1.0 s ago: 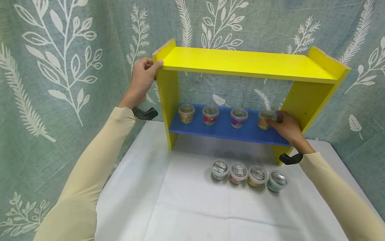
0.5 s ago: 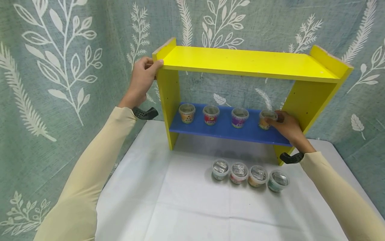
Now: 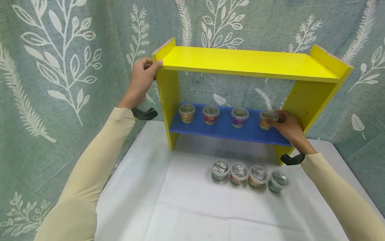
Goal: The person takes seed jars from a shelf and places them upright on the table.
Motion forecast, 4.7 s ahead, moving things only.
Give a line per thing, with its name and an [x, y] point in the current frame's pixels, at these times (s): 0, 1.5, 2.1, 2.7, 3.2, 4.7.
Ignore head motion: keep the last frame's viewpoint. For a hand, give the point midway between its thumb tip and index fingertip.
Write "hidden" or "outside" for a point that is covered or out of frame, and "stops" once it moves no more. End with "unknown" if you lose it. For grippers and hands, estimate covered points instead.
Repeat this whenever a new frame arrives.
seed jar with yellow label: [267, 120] [258, 127] [249, 129] [240, 132] [234, 135] [212, 144]
right hand: [263, 116] [253, 123] [245, 126] [235, 129] [228, 131] [206, 141]

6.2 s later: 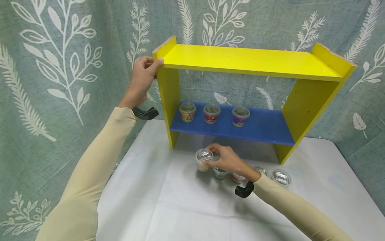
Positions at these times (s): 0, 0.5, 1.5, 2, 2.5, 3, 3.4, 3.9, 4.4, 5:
seed jar with yellow label: [204, 159] [203, 163] [203, 168] stops
right hand: [198, 156] [196, 160] [196, 165] [202, 155] [217, 135] [226, 122] [233, 113] [237, 109] [235, 111] [234, 113]

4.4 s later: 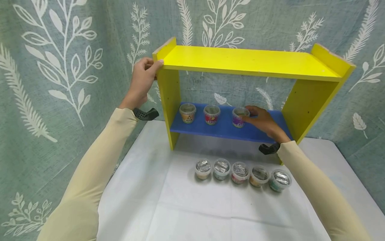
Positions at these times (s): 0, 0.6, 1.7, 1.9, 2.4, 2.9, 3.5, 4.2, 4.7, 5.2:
seed jar with purple label: [239, 117] [240, 117] [235, 121] [234, 122] [226, 126] [221, 130] [215, 132] [206, 137] [199, 141] [192, 145]
right hand: [235, 112] [233, 113] [229, 116] [227, 118] [220, 123] [214, 127] [208, 129] [200, 133] [193, 138] [186, 143]

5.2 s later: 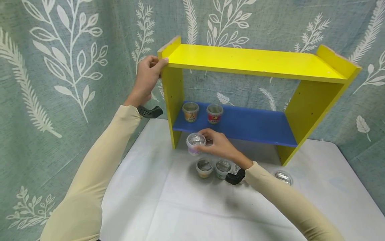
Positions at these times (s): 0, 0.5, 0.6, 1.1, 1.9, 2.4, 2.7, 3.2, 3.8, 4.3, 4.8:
seed jar with purple label: [196, 144] [189, 151] [188, 154] [186, 160] [187, 166] stops
right hand: [190, 142] [183, 150] [182, 152] [179, 158] [180, 162] [181, 161] [186, 152] [200, 125] [208, 110] stops

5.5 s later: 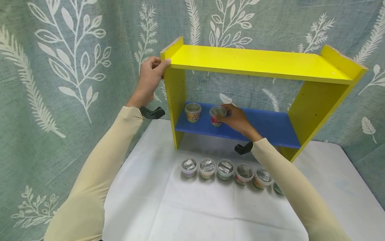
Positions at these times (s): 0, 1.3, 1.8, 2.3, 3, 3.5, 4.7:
seed jar with red label: [217, 116] [229, 127] [234, 132] [239, 139] [248, 154] [251, 169] [252, 188]
right hand: [211, 111] [222, 122] [227, 128] [232, 135] [241, 152] [245, 166] [245, 185]

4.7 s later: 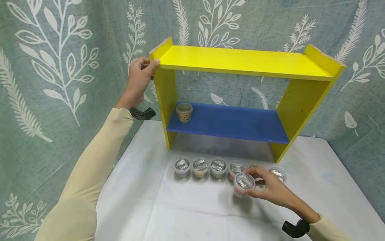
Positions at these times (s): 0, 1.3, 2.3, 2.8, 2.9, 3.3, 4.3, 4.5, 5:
right hand: [236, 182] [232, 187] [233, 169] [223, 156] [219, 152] [211, 143] [191, 121] [189, 118] [185, 112]

